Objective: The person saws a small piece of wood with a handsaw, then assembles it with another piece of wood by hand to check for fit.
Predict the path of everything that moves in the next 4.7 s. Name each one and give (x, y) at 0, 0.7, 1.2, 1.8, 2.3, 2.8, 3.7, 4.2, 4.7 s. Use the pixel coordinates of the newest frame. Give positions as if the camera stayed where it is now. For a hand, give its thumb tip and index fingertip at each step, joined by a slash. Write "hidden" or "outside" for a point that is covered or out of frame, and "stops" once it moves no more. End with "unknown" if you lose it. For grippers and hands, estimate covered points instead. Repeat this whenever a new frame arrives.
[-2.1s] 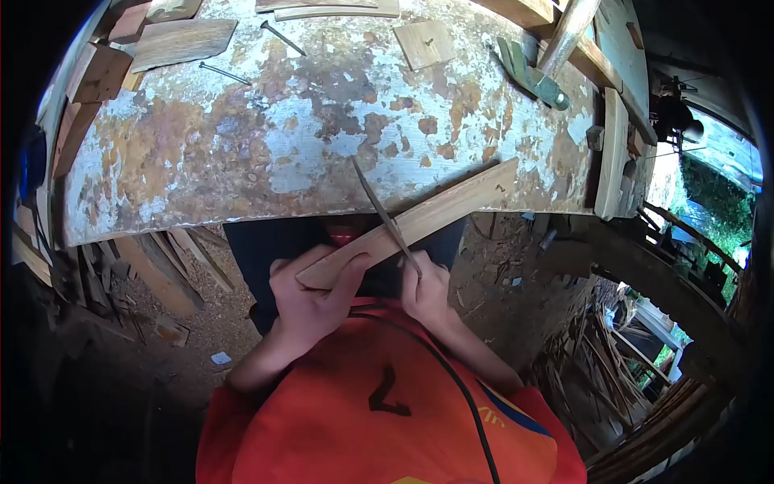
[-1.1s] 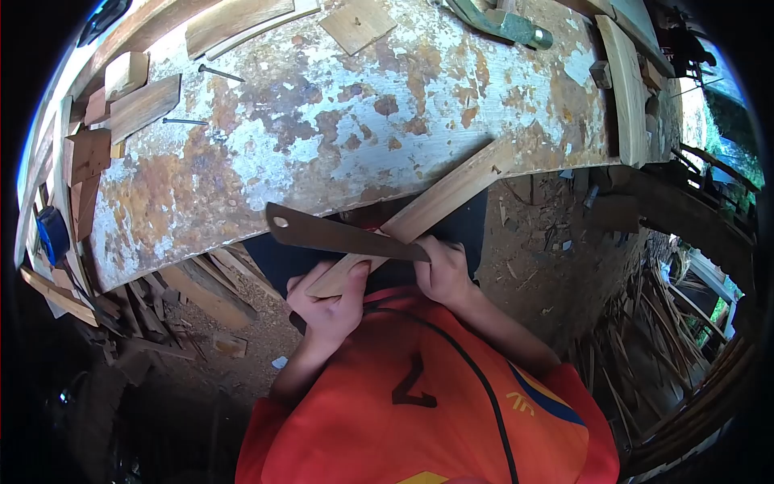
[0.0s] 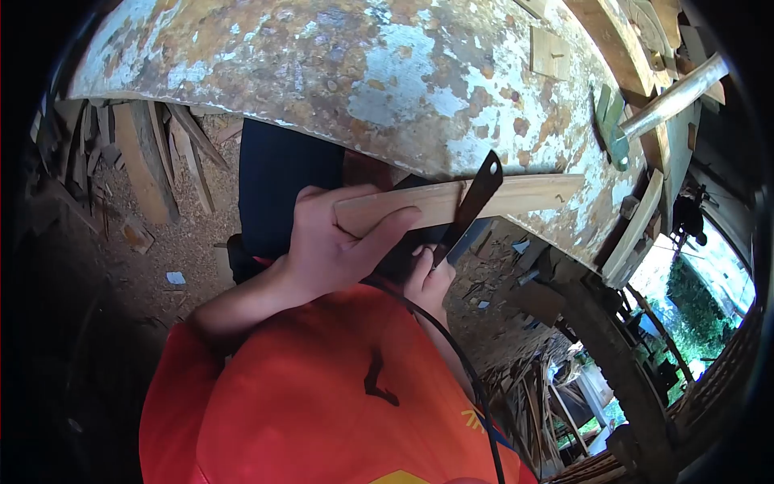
flat wooden slat: (460, 201) (458, 216) (456, 204) (449, 212) (452, 196) (461, 194) (458, 179) (463, 185) (485, 202)
hacksaw blade: (469, 208) (516, 173) (489, 203) (478, 204) (457, 164) (440, 162) (493, 130) (408, 118) (424, 125)
left hand: (411, 219)/(397, 216) (416, 242)/(394, 229) (414, 231)/(393, 219) (399, 210)/(397, 214) (388, 196)/(384, 215) (395, 196)/(387, 214) (384, 209)/(383, 207) (404, 212)/(402, 226) (431, 223)/(398, 241)
right hand: (425, 249)/(416, 249) (433, 244)/(419, 245) (429, 239)/(418, 237) (423, 240)/(415, 241) (419, 253)/(407, 262) (422, 270)/(412, 280) (446, 243)/(435, 247) (416, 240)/(414, 230) (423, 251)/(420, 250)

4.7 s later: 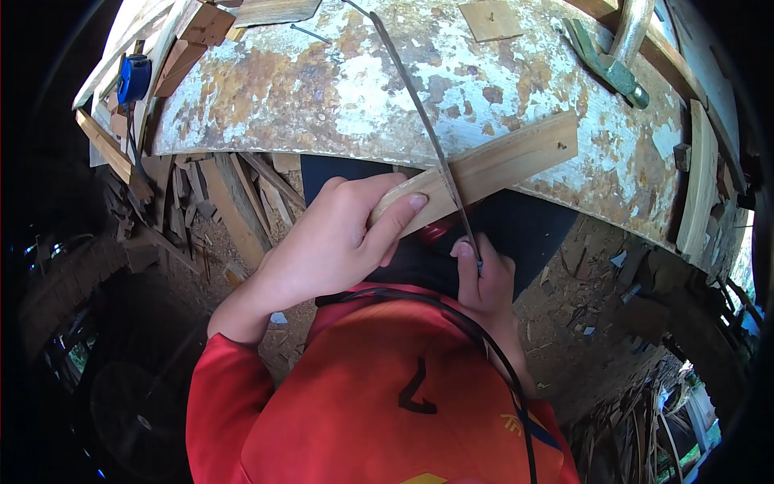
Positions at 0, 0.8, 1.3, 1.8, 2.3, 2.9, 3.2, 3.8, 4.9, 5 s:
flat wooden slat: (474, 173) (492, 175) (488, 164) (486, 163) (490, 162) (493, 167) (490, 160) (493, 167) (491, 162) (492, 154)
hacksaw blade: (429, 131) (451, 140) (456, 176) (462, 183) (457, 122) (487, 123) (498, 124) (500, 164) (387, 150) (408, 183)
left hand: (418, 201)/(402, 226) (430, 216)/(411, 220) (418, 195)/(403, 193) (412, 192)/(402, 184) (421, 197)/(401, 198) (427, 202)/(402, 202) (419, 200)/(403, 196) (419, 209)/(399, 203) (418, 202)/(405, 194) (417, 197)/(408, 188)
right hand: (458, 248)/(457, 248) (462, 259)/(459, 264) (467, 250)/(465, 252) (464, 241)/(463, 245) (464, 245)/(461, 250) (459, 233)/(454, 242) (456, 234)/(452, 244) (458, 230)/(453, 238) (444, 232)/(450, 221) (452, 232)/(455, 224)

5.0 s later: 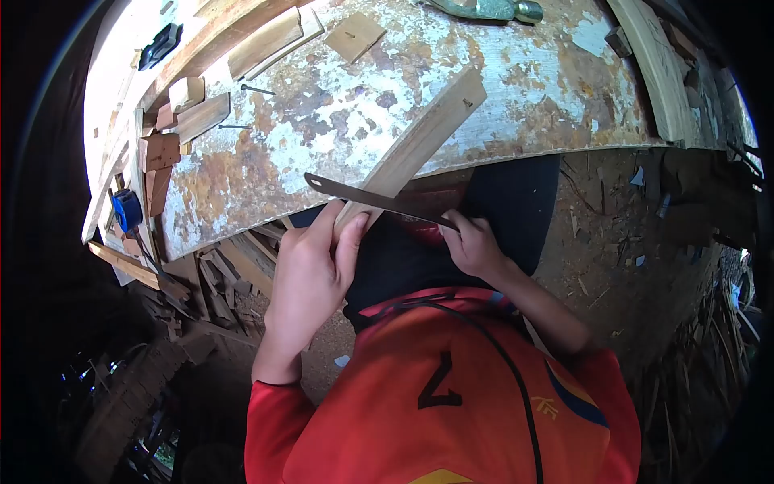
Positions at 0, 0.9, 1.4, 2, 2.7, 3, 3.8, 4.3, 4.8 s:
flat wooden slat: (411, 150) (412, 153) (407, 151) (399, 156) (385, 178) (375, 181) (402, 170) stops
hacksaw blade: (380, 202) (333, 186) (372, 203) (373, 159) (436, 139) (445, 152) (368, 169) (360, 155) (388, 177)
left hand: (361, 219)/(354, 214) (361, 222)/(358, 216) (357, 217)/(351, 215) (356, 216)/(348, 216) (354, 229)/(347, 233) (349, 229)/(339, 237) (359, 230)/(349, 237) stops
right hand: (437, 228)/(438, 220) (426, 226)/(427, 220) (437, 222)/(437, 220) (422, 224)/(422, 225) (435, 216)/(435, 224) (435, 215)/(435, 222) (420, 220)/(420, 217) (411, 225)/(411, 224) (413, 227)/(412, 227)

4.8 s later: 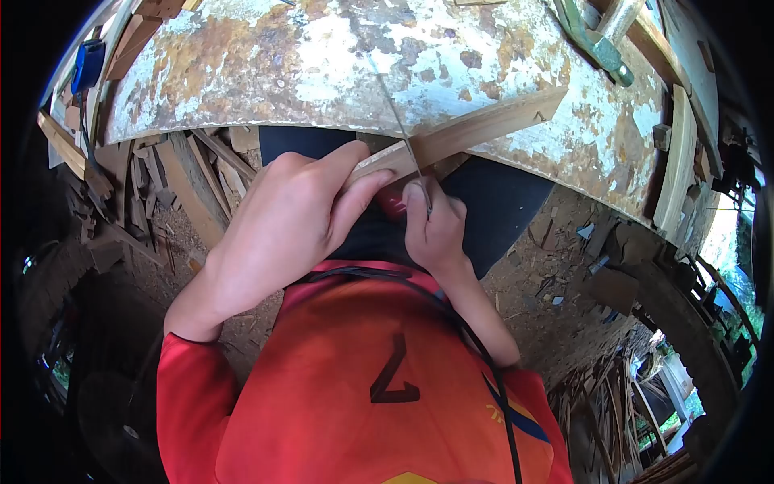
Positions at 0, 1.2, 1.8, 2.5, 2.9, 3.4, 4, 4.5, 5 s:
flat wooden slat: (457, 136) (460, 133) (452, 131) (440, 135) (446, 130) stops
hacksaw blade: (403, 133) (386, 104) (460, 96) (471, 103) (468, 111) (457, 115) (464, 113) (469, 85) (454, 68)
left hand: (380, 183)/(357, 186) (379, 176)/(352, 181) (370, 173)/(374, 159) (373, 171)/(358, 175) (371, 170)/(358, 169) (371, 168)/(351, 170) (369, 172)/(352, 173) (366, 172)/(357, 167) (362, 182)/(360, 172)
right hand: (407, 196)/(405, 195) (411, 186)/(409, 184) (415, 183)/(411, 191) (425, 189)/(419, 198) (424, 188)/(420, 195) (424, 183)/(418, 188) (427, 189)/(422, 194) (422, 181)/(416, 187) (414, 176)/(406, 183)

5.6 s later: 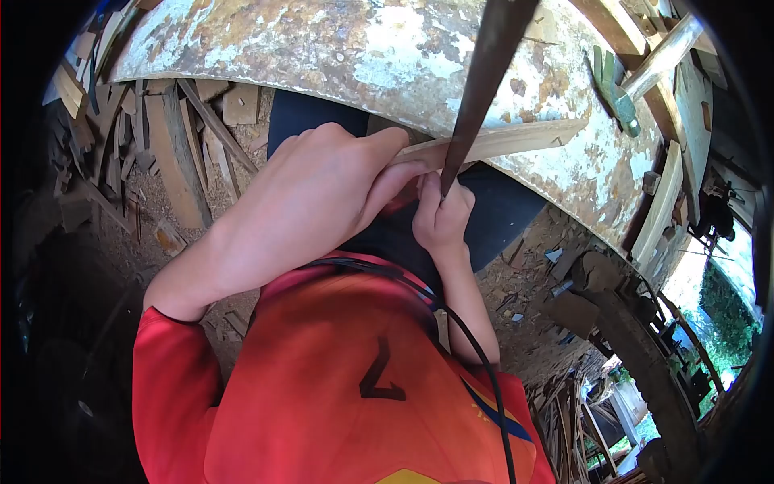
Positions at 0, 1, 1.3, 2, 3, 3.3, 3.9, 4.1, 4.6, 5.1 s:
hacksaw blade: (481, 85) (470, 90) (469, 91) (408, 135) (300, 73) (303, 81) (377, 156) (302, 91) (353, 94) (378, 129)
left hand: (403, 173)/(386, 166) (401, 171)/(387, 161) (403, 175)/(383, 170) (410, 169)/(382, 165) (400, 179)/(399, 165) (395, 167)/(391, 162) (405, 168)/(401, 151) (406, 172)/(400, 155) (406, 174)/(400, 152) (406, 168)/(393, 153)
right hand: (426, 179)/(419, 180) (424, 179)/(418, 180) (427, 178)/(417, 189) (425, 175)/(420, 178) (404, 184)/(410, 171) (407, 176)/(412, 165) (409, 176)/(414, 162) (409, 170)/(412, 155) (410, 172)/(411, 165) (412, 177)/(413, 170)

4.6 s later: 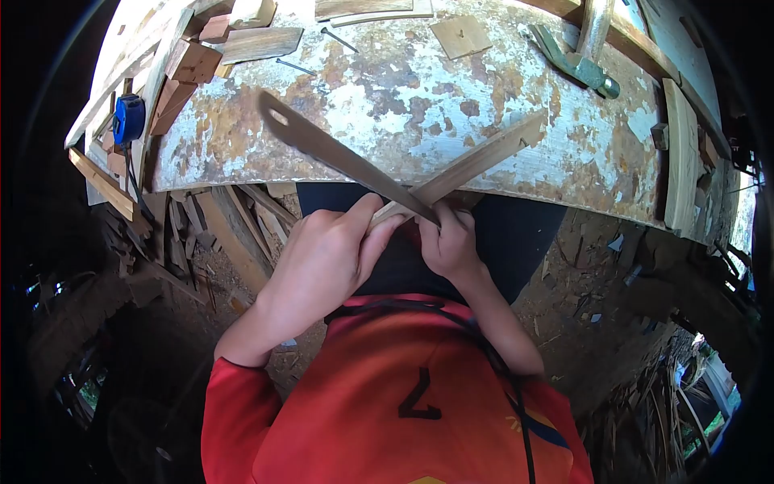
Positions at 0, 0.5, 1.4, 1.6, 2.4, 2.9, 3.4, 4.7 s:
flat wooden slat: (457, 173) (455, 169) (449, 176) (449, 175) (439, 179) (445, 205) (434, 196) (440, 197)
hacksaw blade: (348, 162) (383, 183) (322, 131) (306, 127) (517, 160) (552, 155) (445, 159) (467, 157)
left hand: (391, 224)/(385, 206) (388, 220)/(378, 209) (387, 224)/(370, 225) (386, 224)/(372, 220) (386, 214)/(372, 233) (402, 252)/(375, 209) (403, 245)/(379, 213) (404, 218)/(389, 235)
right hand: (418, 214)/(417, 208) (425, 217)/(424, 210) (417, 215)/(416, 211) (417, 216)/(414, 209) (465, 236)/(459, 246) (484, 237)/(471, 249) (454, 254)/(452, 263) (455, 252)/(451, 265)

